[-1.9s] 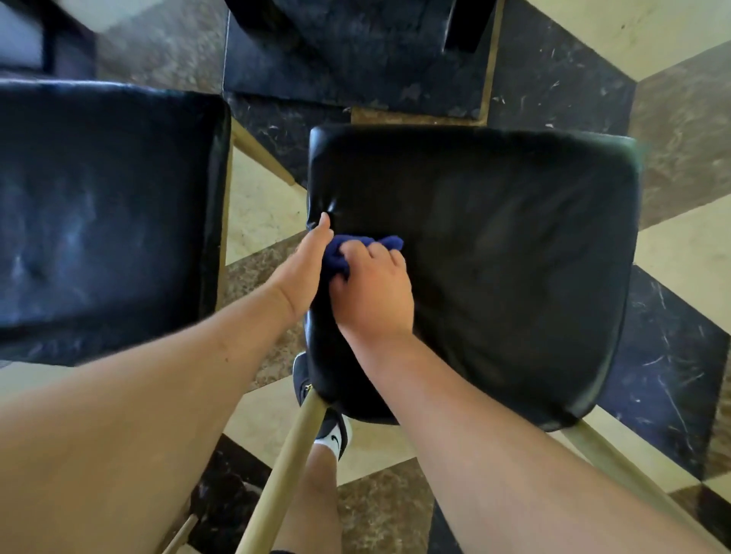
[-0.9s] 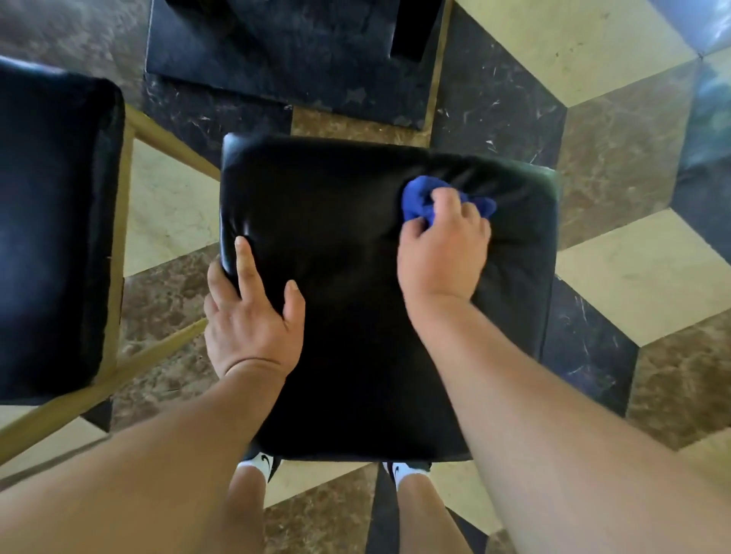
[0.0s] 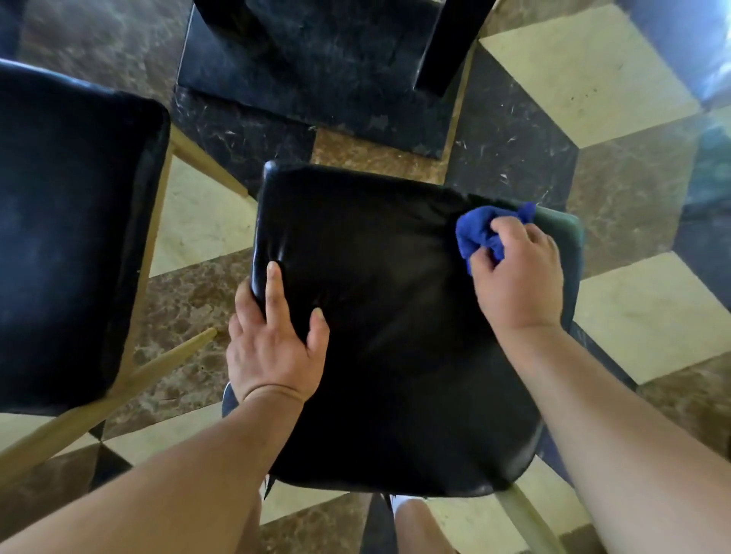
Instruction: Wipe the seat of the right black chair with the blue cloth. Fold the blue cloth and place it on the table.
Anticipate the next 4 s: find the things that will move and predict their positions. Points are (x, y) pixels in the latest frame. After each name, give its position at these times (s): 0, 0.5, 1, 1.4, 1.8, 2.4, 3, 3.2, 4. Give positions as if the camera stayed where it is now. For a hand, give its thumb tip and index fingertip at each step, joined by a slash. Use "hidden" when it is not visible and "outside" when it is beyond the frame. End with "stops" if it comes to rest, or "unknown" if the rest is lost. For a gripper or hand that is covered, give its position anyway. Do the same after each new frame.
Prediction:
blue cloth: (484, 230) (354, 364) (391, 370) (398, 392) hidden hidden hidden hidden hidden
left hand: (316, 309)/(267, 266) (313, 310)/(265, 268) (314, 309)/(265, 266) (316, 333)/(274, 269) (437, 442)/(430, 383) unknown
right hand: (489, 251)/(497, 232) (370, 395)/(365, 383) (397, 404)/(397, 392) (411, 397)/(408, 403) unknown

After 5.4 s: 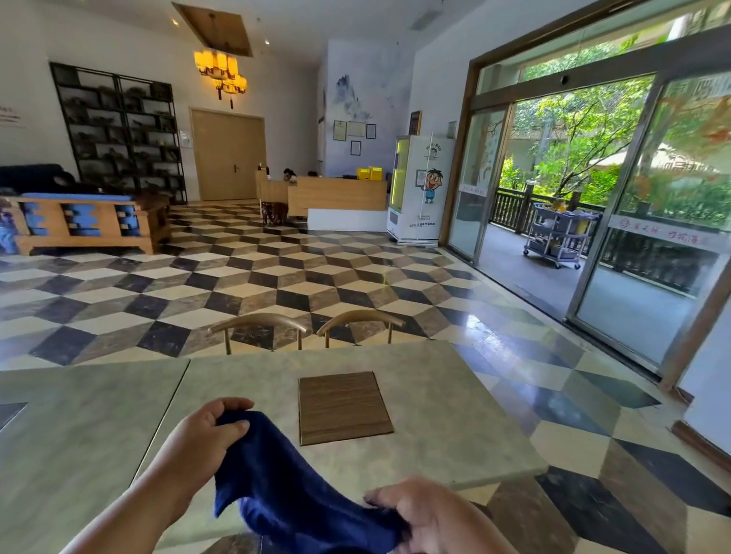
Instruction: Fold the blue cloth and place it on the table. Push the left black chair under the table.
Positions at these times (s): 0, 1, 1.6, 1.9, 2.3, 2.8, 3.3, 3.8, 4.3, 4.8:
blue cloth: (291, 497) (366, 433) (347, 400) (334, 414) (334, 412) (318, 435) (317, 476) (311, 487) stops
left hand: (237, 428)/(252, 408) (326, 374)/(341, 358) (273, 379)/(274, 385) (291, 382)/(280, 397) (324, 378)/(334, 383) (303, 440)/(301, 407) (298, 467)/(294, 461) (295, 503)/(298, 486) (280, 551)/(285, 515) outside
right hand: (366, 515)/(365, 520) (427, 456)/(436, 465) (416, 370)/(418, 374) (385, 375)/(380, 379) (325, 379)/(327, 376) (328, 411)/(320, 400) (342, 458)/(341, 455) (322, 494)/(319, 473) (302, 552)/(298, 517) outside

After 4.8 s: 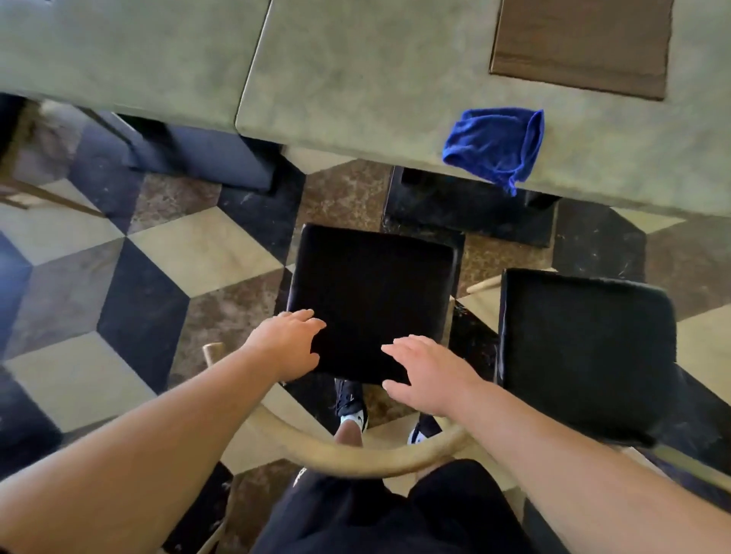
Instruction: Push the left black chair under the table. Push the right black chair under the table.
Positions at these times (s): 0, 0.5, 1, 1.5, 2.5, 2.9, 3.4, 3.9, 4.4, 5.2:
wooden chair with black seat: (371, 303) (367, 304) (369, 298) (388, 238) (400, 216) (409, 200) stops
wooden chair with black seat: (587, 354) (587, 354) (587, 354) (587, 354) (587, 354) (587, 354) (587, 354) (587, 354) (590, 358) (597, 366)
left hand: (317, 353)/(324, 317) (302, 461)/(288, 414) (281, 445)/(272, 428) (311, 347)/(303, 336) (358, 263)/(352, 252) (418, 282)/(427, 235) (585, 383)/(586, 313) (726, 547)/(710, 460) outside/(649, 503) outside/(652, 541)
right hand: (384, 380)/(383, 341) (369, 493)/(383, 440) (410, 461)/(410, 447) (434, 365)/(436, 355) (459, 272)/(461, 264) (456, 295)/(468, 233) (608, 406)/(645, 336) outside outside/(721, 525) outside

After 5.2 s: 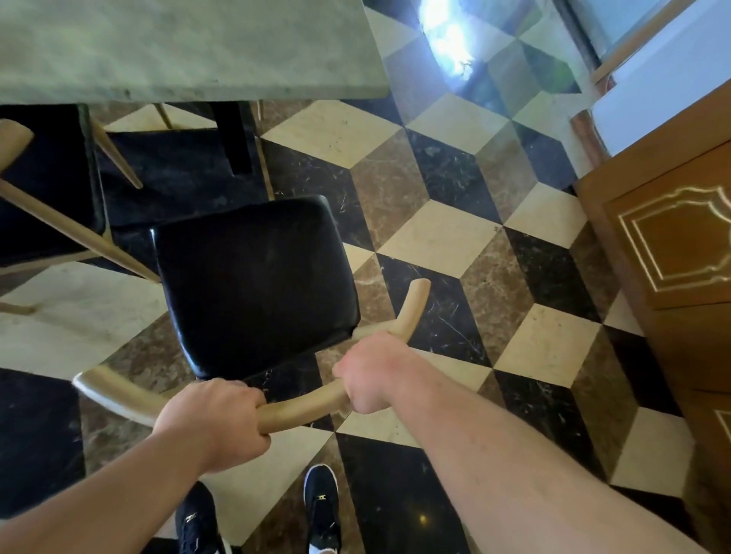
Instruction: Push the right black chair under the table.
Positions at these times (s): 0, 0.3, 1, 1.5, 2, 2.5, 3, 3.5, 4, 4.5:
wooden chair with black seat: (43, 183) (43, 183) (43, 183) (43, 183) (43, 183) (43, 183) (43, 183) (43, 183) (43, 183) outside
wooden chair with black seat: (257, 286) (258, 287) (265, 285) (263, 283) (260, 283) (247, 245) (235, 180) (234, 189) (228, 187) (224, 186)
left hand: (265, 430)/(260, 423) (264, 433)/(262, 424) (257, 439)/(246, 435) (255, 441)/(246, 433) (251, 442)/(248, 432) (189, 343)/(196, 339) (182, 196)/(190, 194) (169, 207)/(174, 208) (107, 189)/(105, 157) outside
right hand: (361, 397)/(359, 391) (356, 399)/(354, 392) (352, 401)/(356, 389) (351, 402)/(352, 390) (352, 402)/(351, 391) (314, 316)/(312, 312) (289, 182)/(288, 176) (270, 199)/(277, 195) (221, 200)/(239, 183) (102, 191)/(111, 175)

